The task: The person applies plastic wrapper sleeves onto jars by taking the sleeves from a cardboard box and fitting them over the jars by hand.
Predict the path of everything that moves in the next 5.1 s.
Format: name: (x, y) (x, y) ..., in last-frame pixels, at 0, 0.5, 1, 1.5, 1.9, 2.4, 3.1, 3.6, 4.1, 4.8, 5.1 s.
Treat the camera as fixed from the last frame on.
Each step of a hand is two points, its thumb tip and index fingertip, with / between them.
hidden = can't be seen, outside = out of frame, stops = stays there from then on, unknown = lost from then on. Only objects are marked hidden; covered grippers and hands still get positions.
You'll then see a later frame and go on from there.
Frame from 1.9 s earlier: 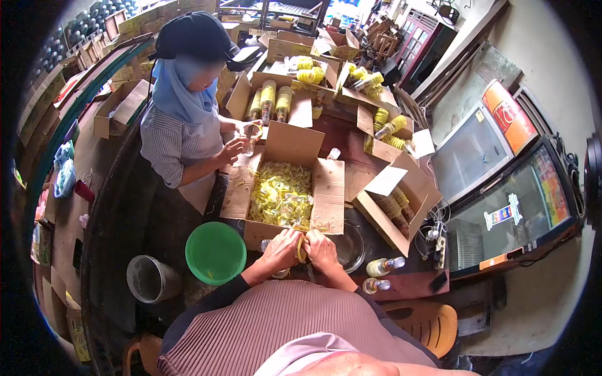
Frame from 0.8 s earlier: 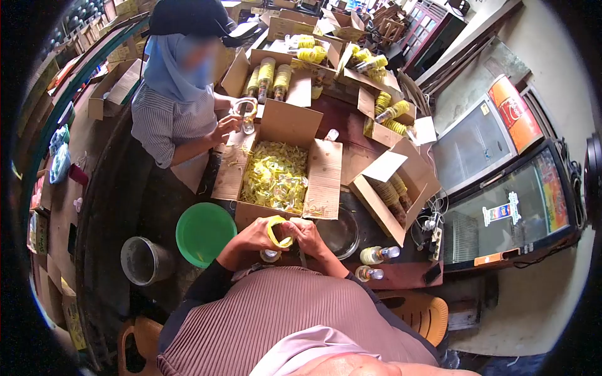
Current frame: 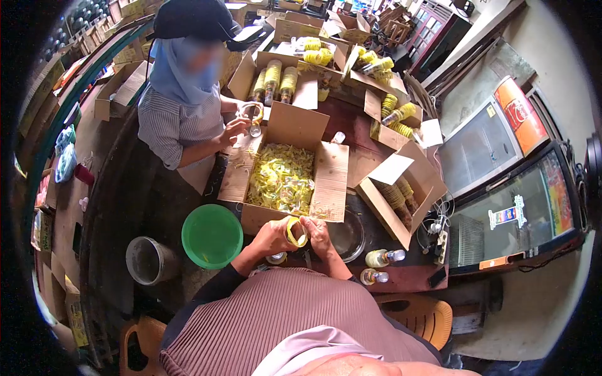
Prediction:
clear bottle with yellow plastic rings: (294, 232) (297, 236) (297, 236) (301, 233) (272, 221) (265, 217) (287, 228) (284, 237) (286, 235) (294, 231) (301, 229)
left hand: (299, 243)/(295, 225) (301, 243)/(294, 231) (296, 236)/(294, 232) (302, 239)/(297, 230) (278, 223)/(270, 215) (272, 224)/(263, 214) (295, 240)/(289, 219) (293, 252)/(296, 235) (292, 249)/(298, 237) (300, 245)/(306, 237) (309, 244)/(311, 232)
right hand: (304, 218)/(296, 223) (307, 219)/(299, 221) (309, 220)/(303, 222) (314, 220)/(313, 218) (385, 207)/(375, 215) (321, 196)/(325, 180) (288, 238)/(290, 234) (283, 242)/(292, 242) (281, 233)/(291, 237) (307, 214)/(300, 226) (318, 211)/(311, 223)

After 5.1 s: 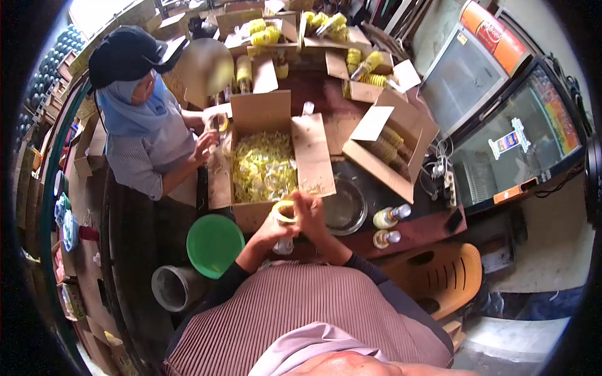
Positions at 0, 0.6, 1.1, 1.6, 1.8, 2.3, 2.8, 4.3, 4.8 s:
clear bottle with yellow plastic rings: (285, 216) (288, 207) (279, 220) (276, 227) (279, 229) (292, 222) (298, 218) (265, 217) (259, 213)
left hand: (298, 229)/(298, 215) (296, 218)/(286, 195) (288, 238)/(289, 212) (284, 243)/(279, 219) (286, 246)/(280, 222) (296, 237)/(288, 216) (301, 232)/(293, 210) (277, 227)/(264, 211) (272, 223)/(260, 208)
right hand: (294, 194)/(293, 208) (293, 206)/(310, 205) (280, 211)/(288, 205) (276, 217)/(283, 215) (279, 215)/(288, 217) (291, 202)/(293, 215) (298, 198)/(295, 205) (341, 223)/(343, 219) (344, 224)/(346, 222)

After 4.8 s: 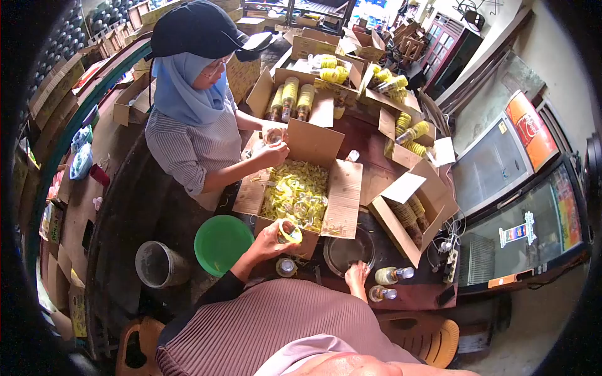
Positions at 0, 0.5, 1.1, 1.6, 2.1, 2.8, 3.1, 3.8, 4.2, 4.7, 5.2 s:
clear bottle with yellow plastic rings: (288, 232) (292, 238) (295, 239) (296, 237) (298, 228) (304, 216) (304, 212) (307, 209) (302, 210) (272, 234) (278, 259)
small knife: (318, 275) (318, 275) (318, 275) (317, 276) (326, 266) (320, 219) (318, 212) (316, 211) (314, 212) (308, 248) (303, 259)
left hand: (296, 245)/(290, 228) (298, 250)/(294, 232) (302, 251)/(298, 232) (305, 252)/(302, 232) (302, 240)/(298, 217) (307, 226)/(305, 202) (304, 221)/(305, 197) (300, 211)/(309, 195) (301, 215)/(302, 198) (285, 234)/(281, 227) (290, 260)/(291, 257)
right hand: (349, 269)/(352, 268) (356, 279)/(366, 269) (321, 287)/(328, 285) (320, 285)/(326, 283) (330, 271)/(331, 269) (330, 226)/(329, 223) (327, 218)/(327, 215) (322, 216)/(322, 216) (320, 220)/(319, 219) (314, 251)/(312, 253) (308, 264)/(306, 264)

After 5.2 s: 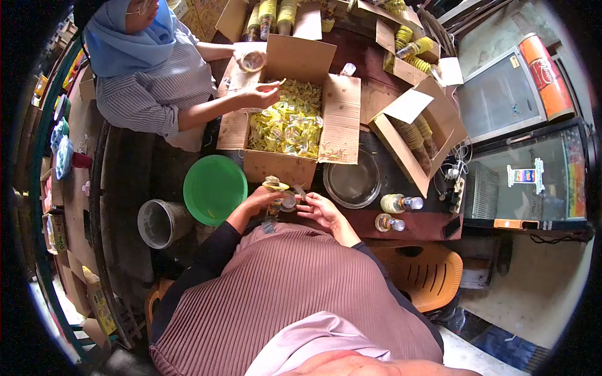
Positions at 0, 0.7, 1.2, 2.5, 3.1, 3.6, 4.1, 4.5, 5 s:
clear bottle with yellow plastic rings: (274, 196) (283, 195) (273, 194) (251, 208) (221, 201) (274, 158) (293, 156) stops
small knife: (301, 193) (345, 196) (345, 188) (363, 193) (359, 175) (315, 156) (308, 165) stops
clear bottle with yellow plastic rings: (289, 201) (322, 205) stops
left hand: (286, 196)/(288, 191) (291, 192)/(293, 185) (276, 188)/(281, 181) (253, 204)/(263, 203) (239, 206)/(232, 193) (285, 167)/(274, 149) (298, 163)/(289, 145) (298, 164)/(290, 148) (295, 168)/(289, 156)
right hand: (307, 197)/(305, 197) (350, 202)/(348, 201) (351, 194)/(349, 193) (368, 198)/(368, 196) (363, 182)/(363, 180) (324, 166)/(324, 160) (323, 175)/(319, 166) (319, 177)/(315, 166) (315, 174)/(312, 165)

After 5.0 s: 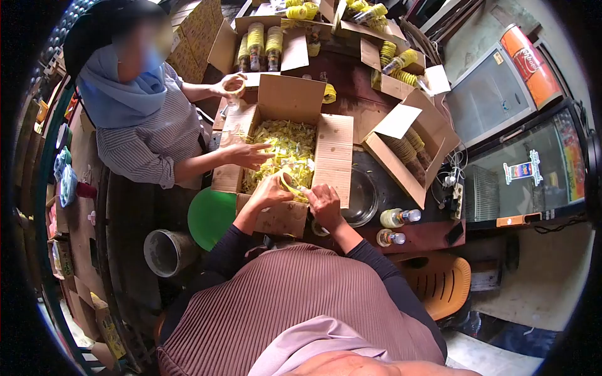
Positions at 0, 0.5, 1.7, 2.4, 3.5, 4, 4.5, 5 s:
clear bottle with yellow plastic rings: (290, 185) (288, 183) (295, 191) (295, 195) (305, 211) (271, 193) (282, 189) (286, 192)
small knife: (301, 191) (306, 193) (316, 192) (317, 193) (312, 199) (320, 195) (317, 194) (311, 202)
left hand: (291, 194)/(286, 183) (291, 190)/(286, 176) (296, 203)/(290, 188) (295, 208)/(293, 189) (312, 225)/(310, 204) (286, 206)/(275, 187) (284, 203)/(275, 185) (290, 205)/(283, 183)
right hand: (311, 198)/(307, 189) (316, 198)/(315, 194) (324, 197)/(324, 195) (324, 194)/(332, 190) (310, 198)/(320, 205) (334, 192)/(340, 189) (326, 198)/(331, 193) (320, 204)/(320, 200)

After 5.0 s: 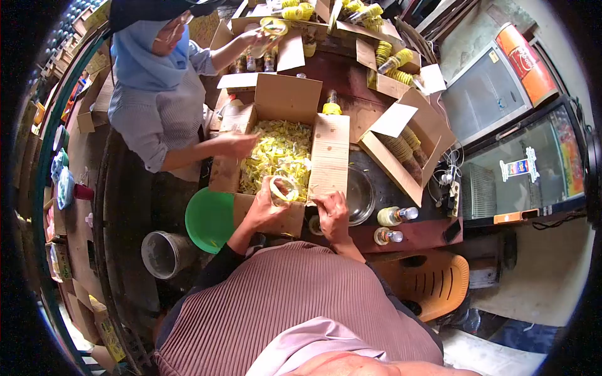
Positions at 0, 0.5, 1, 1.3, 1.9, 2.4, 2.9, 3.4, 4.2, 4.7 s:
clear bottle with yellow plastic rings: (283, 191) (291, 198) (292, 199) (292, 200) (290, 200) (291, 198) (286, 192) (252, 179) (247, 182) (269, 189)
small knife: (309, 200) (313, 203) (313, 204) (313, 203) (316, 198) (317, 194) (318, 188) (290, 220) (310, 198) (309, 195)
left hand: (288, 203)/(281, 182) (297, 209)/(286, 187) (298, 210)/(288, 190) (299, 210)/(293, 193) (296, 208)/(294, 188) (297, 207)/(292, 188) (293, 199)/(289, 177) (261, 182)/(252, 164) (257, 185)/(247, 169) (278, 200)/(268, 179)
right hand: (318, 203)/(318, 198) (319, 211)/(319, 209) (323, 209)/(321, 207) (323, 204)/(322, 202) (326, 204)/(327, 202) (323, 202)/(324, 200) (322, 199)/(324, 197) (298, 226)/(300, 221) (314, 197)/(318, 195) (312, 197)/(315, 195)

